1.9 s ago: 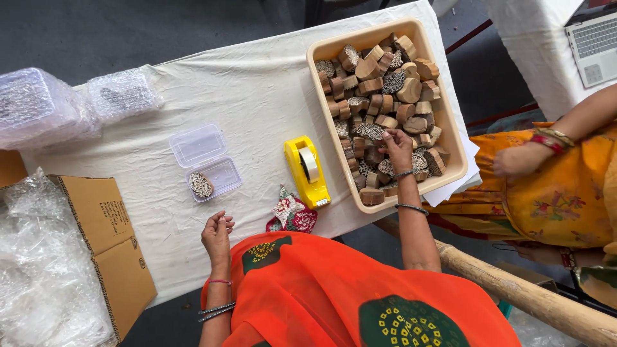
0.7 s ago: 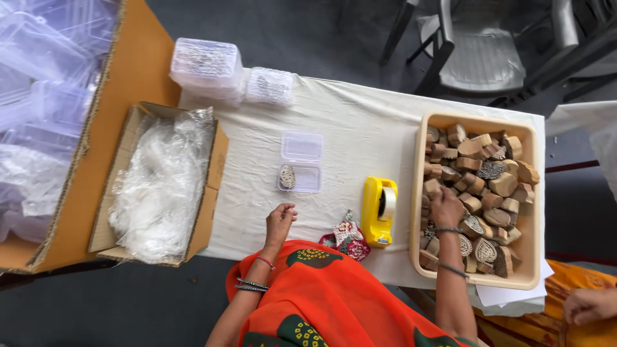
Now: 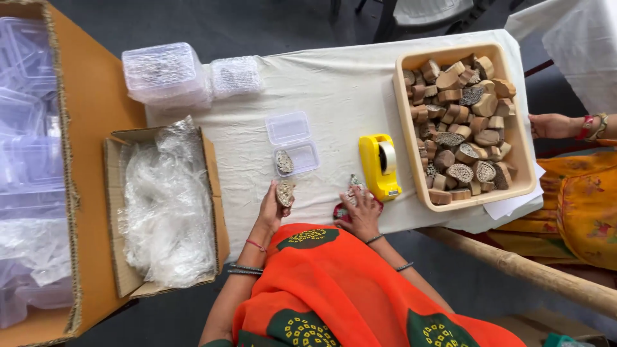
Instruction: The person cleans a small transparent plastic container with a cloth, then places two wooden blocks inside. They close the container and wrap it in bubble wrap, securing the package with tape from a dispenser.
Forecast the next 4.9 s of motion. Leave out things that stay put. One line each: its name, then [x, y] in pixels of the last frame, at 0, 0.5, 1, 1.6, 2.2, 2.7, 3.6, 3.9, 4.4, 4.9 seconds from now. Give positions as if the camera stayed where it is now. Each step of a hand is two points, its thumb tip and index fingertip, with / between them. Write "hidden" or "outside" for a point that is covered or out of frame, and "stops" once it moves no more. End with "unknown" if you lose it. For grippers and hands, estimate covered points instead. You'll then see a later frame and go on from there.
carved wooden block: [285, 193] [314, 188] [295, 171] [288, 166] [296, 165] [305, 160] [303, 180] [301, 169] [300, 159] [298, 161]
red patterned cloth: [353, 202] [321, 193] [303, 199] [307, 208] [323, 206] [311, 184] [333, 203] stops
left hand: [273, 180]/[294, 184] [303, 169]/[313, 180] [285, 158]/[301, 163] [278, 156]/[291, 158] [296, 162]/[298, 156] [302, 167]/[305, 163] [308, 186]/[301, 176] [306, 185]/[299, 165] [288, 185]/[276, 166] [285, 190]/[275, 167]
right hand: [335, 219]/[338, 191] [329, 181]/[329, 169] [311, 208]/[307, 199] [310, 198]/[306, 189] [316, 196]/[313, 194] [321, 186]/[314, 176] [309, 187]/[316, 172] [298, 175]/[305, 166] [300, 165]/[307, 152] [302, 172]/[299, 156]

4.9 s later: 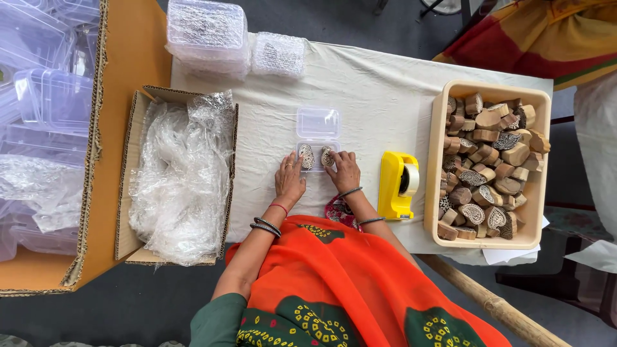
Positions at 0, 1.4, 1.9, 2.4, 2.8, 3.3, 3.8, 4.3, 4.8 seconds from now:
small clear plastic container with hinged lid: [317, 145] [317, 145] [316, 154] [319, 154] [321, 154] [321, 150] [327, 145] [332, 140] [337, 145]
carved wooden block: [328, 157] [325, 155] [325, 155] [325, 155] [325, 155] [325, 155] [333, 150] [334, 141] [335, 144]
red patterned cloth: [339, 210] [339, 210] [339, 210] [339, 210] [339, 210] [339, 210] [339, 210] [344, 204] [318, 146]
left hand: [303, 180]/[300, 155] [306, 170]/[299, 155] [301, 162]/[289, 146] [304, 171]/[300, 146] [304, 172]/[304, 149] [303, 175]/[303, 145] [312, 168]/[302, 137] [315, 162]/[308, 122] [314, 163]/[301, 129]
right hand: [326, 168]/[329, 151] [334, 126]/[345, 115] [336, 165]/[338, 156] [335, 169]/[337, 156] [330, 172]/[331, 146] [330, 174]/[328, 142] [337, 168]/[338, 138] [343, 220]/[344, 200] [322, 152]/[319, 134]

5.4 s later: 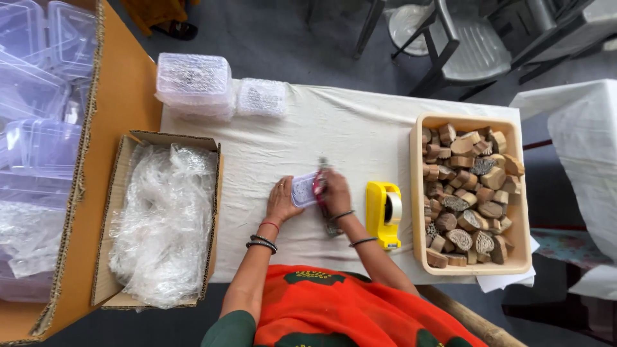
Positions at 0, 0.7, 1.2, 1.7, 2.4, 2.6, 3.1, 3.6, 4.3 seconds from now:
small clear plastic container with hinged lid: [307, 189] [332, 184] [317, 185] [315, 208] [306, 207] [297, 193] [306, 186] [313, 173] [317, 178]
carved wooden block: [329, 179] [342, 177] hidden hidden hidden hidden hidden [323, 160] [328, 173]
red patterned cloth: [324, 196] [335, 211] [344, 202] [328, 211] [334, 193] [319, 200] [333, 198] [325, 190] [322, 243]
left hand: [306, 203]/[292, 173] [326, 206]/[305, 171] [314, 212]/[300, 175] [316, 206]/[314, 182] [310, 205]/[310, 199] [301, 191]/[301, 186] [290, 179]/[296, 175] [294, 178]/[295, 176] [299, 171]/[299, 170]
right hand: [326, 187]/[324, 173] [349, 171]/[337, 167] [340, 187]/[343, 174] [325, 181]/[325, 170] [333, 173]/[330, 166] [330, 177]/[333, 164] [344, 185]/[343, 172] [330, 190]/[334, 181] [333, 244]/[329, 229]

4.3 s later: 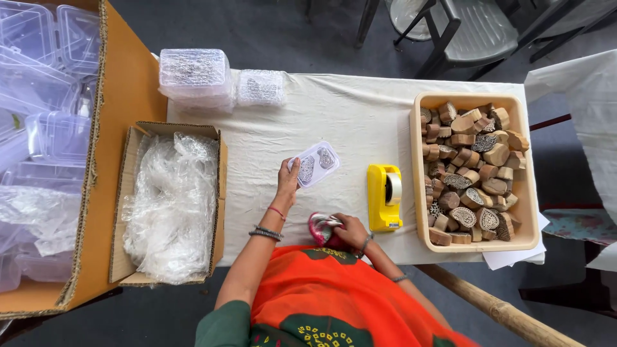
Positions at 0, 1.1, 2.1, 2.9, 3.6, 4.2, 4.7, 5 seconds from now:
red patterned cloth: [324, 228] [333, 204] [319, 213] stops
thin clear bubble wrap sheet: hidden hidden [210, 136] [214, 153] [355, 236] [326, 205] [318, 204] [309, 201]
left hand: [297, 158]/[297, 157] [296, 185]/[299, 182] [209, 188]/[190, 168] [223, 182]/[205, 163] [219, 186]/[211, 176] [301, 182]/[304, 179] [291, 175]/[295, 172] [262, 174]/[268, 163]
right hand: [335, 228]/[330, 214] [320, 213]/[310, 199] [232, 116]/[232, 120] [244, 119]/[242, 128] [330, 100]/[341, 112] [296, 147]/[307, 154] [296, 165]/[298, 165] [329, 185]/[328, 182]

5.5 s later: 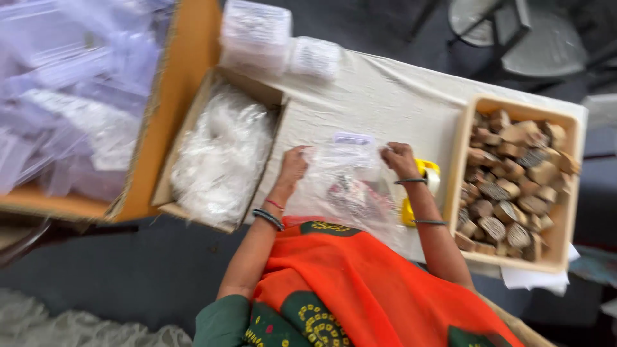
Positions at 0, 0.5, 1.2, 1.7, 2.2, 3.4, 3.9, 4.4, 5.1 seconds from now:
thin clear bubble wrap sheet: [349, 188] [284, 196] [212, 201] [195, 182] hidden hidden hidden hidden hidden
white bubble wrap sheet: [92, 125] [92, 125] [92, 125] [80, 139] [227, 83] [358, 180] [347, 169] [363, 176] [361, 156]
small cardboard box of bubble wrap: [222, 150] [222, 150] [222, 150] [218, 145] [236, 158] [237, 144] stops
left hand: [306, 163]/[314, 149] [276, 197]/[277, 190] [225, 194]/[218, 188] [230, 150]/[231, 144] [241, 139]/[244, 136] [344, 147]/[341, 146] [330, 141]/[332, 144] [331, 151]/[331, 145] [333, 154]/[326, 128]
right hand: [383, 149]/[385, 158] [287, 166]/[279, 157] [243, 169]/[221, 159] [88, 124]/[77, 104] [266, 42]/[265, 49] [409, 146]/[404, 138] [392, 161]/[393, 153] [399, 144]/[395, 150] [402, 121]/[410, 115]

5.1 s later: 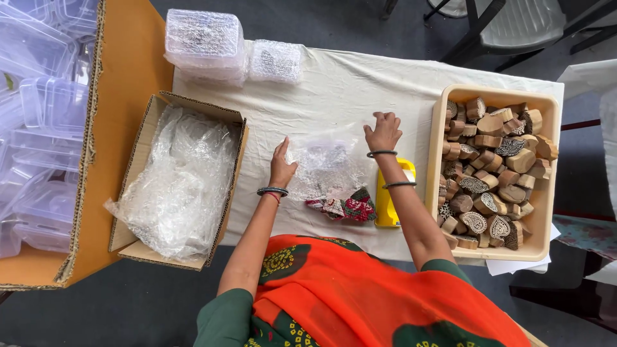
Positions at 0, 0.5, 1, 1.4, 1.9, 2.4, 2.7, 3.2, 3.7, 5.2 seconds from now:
white bubble wrap sheet: [326, 164] [323, 151] [323, 158] [323, 156] [322, 157] [322, 159] [320, 160] [319, 162] [319, 156] [324, 157]
left hand: [297, 163]/[286, 135] [297, 164]/[284, 137] [296, 165]/[285, 137] [295, 166]/[285, 138] [309, 154]/[309, 139] [311, 147]/[308, 131] [302, 134]/[298, 124] [317, 153]/[309, 133] [309, 171]/[302, 130] [290, 135]/[294, 133]
right hand: [366, 125]/[373, 119] [322, 149]/[333, 131] [348, 151]/[357, 133] [307, 162]/[313, 140] [310, 166]/[325, 127] [309, 168]/[327, 130] [309, 170]/[325, 130] [312, 170]/[327, 132] [324, 174]/[331, 129] [350, 143]/[351, 134]

